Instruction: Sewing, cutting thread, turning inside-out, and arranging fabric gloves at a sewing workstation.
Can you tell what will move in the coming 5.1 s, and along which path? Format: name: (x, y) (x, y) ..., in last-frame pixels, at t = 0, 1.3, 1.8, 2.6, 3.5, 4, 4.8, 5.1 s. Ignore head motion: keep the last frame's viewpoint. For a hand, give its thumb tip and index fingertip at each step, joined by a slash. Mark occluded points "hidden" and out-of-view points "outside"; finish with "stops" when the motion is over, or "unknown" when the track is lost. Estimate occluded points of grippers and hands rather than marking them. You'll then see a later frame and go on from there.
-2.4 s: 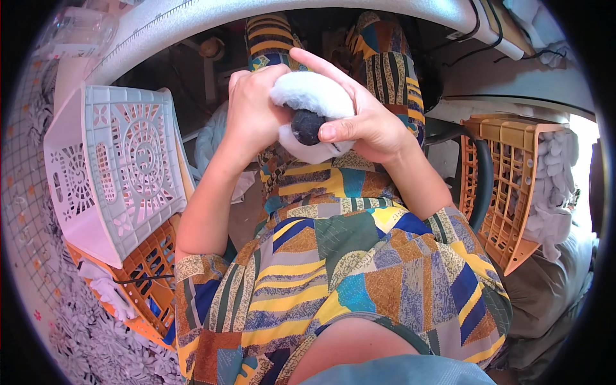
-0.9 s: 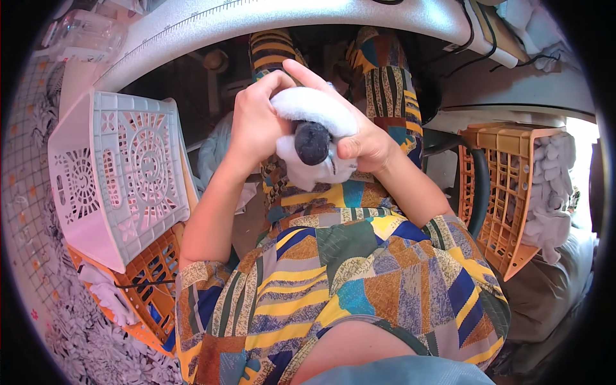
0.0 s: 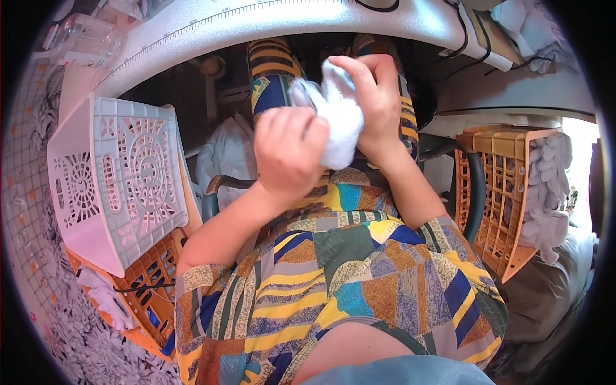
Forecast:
white fabric glove: (333, 117) (314, 126) (334, 100) (313, 80) (330, 135) (351, 79) (380, 89) (357, 98)
left hand: (320, 138)/(320, 124) (299, 115)/(307, 100) (318, 130)/(323, 102) (301, 115)/(305, 108) (313, 96)/(309, 91) (332, 89)/(335, 73) (338, 86)/(307, 70) (313, 72)/(307, 64)
right hand: (340, 92)/(335, 62) (322, 143)/(294, 66) (326, 83)/(341, 48) (309, 77)/(327, 74) (333, 117)/(316, 31) (364, 70)/(382, 30) (408, 106)/(393, 83) (398, 117)/(389, 97)

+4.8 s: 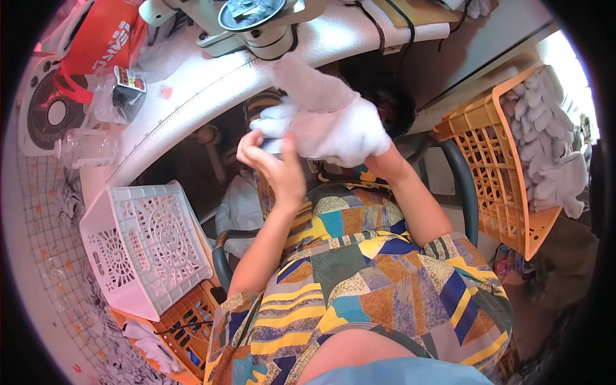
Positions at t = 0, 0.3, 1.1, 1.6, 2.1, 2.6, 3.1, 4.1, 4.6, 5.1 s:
white fabric glove: (325, 120) (315, 134) (311, 132) (311, 132) (294, 124) (295, 123) (312, 138) (324, 139) (301, 128) (317, 127)
left hand: (284, 135)/(257, 130) (270, 126)/(265, 120) (175, 92)/(166, 90) (169, 93)/(166, 93) (327, 150)/(309, 130) (324, 163)/(321, 145) (291, 133)/(291, 131) (295, 129)/(288, 109) (287, 126)/(279, 110) (239, 101)/(215, 90)
right hand: (356, 125)/(339, 108) (356, 138)/(345, 121) (366, 142)/(366, 121) (368, 138)/(369, 119) (325, 126)/(326, 121) (318, 112)/(316, 80) (323, 173)/(307, 104) (336, 124)/(316, 65) (317, 142)/(304, 65) (339, 134)/(342, 103)

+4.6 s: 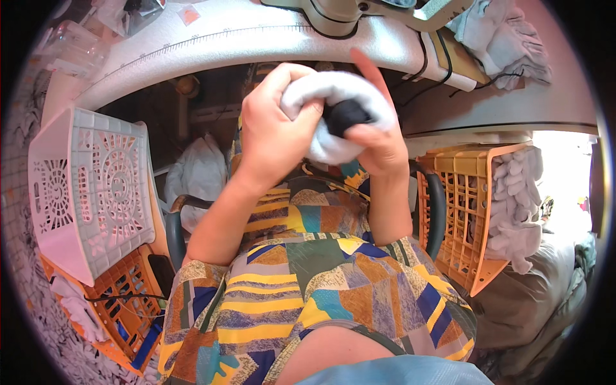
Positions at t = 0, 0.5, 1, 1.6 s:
white fabric glove: (337, 111) (330, 116) (329, 140) (329, 140)
left hand: (318, 103)/(317, 84) (276, 56)/(258, 32) (199, 23)/(194, 24) (320, 140)/(331, 138)
right hand: (355, 132)/(361, 54) (346, 131)/(362, 103) (362, 186)/(358, 153) (341, 123)/(327, 111)

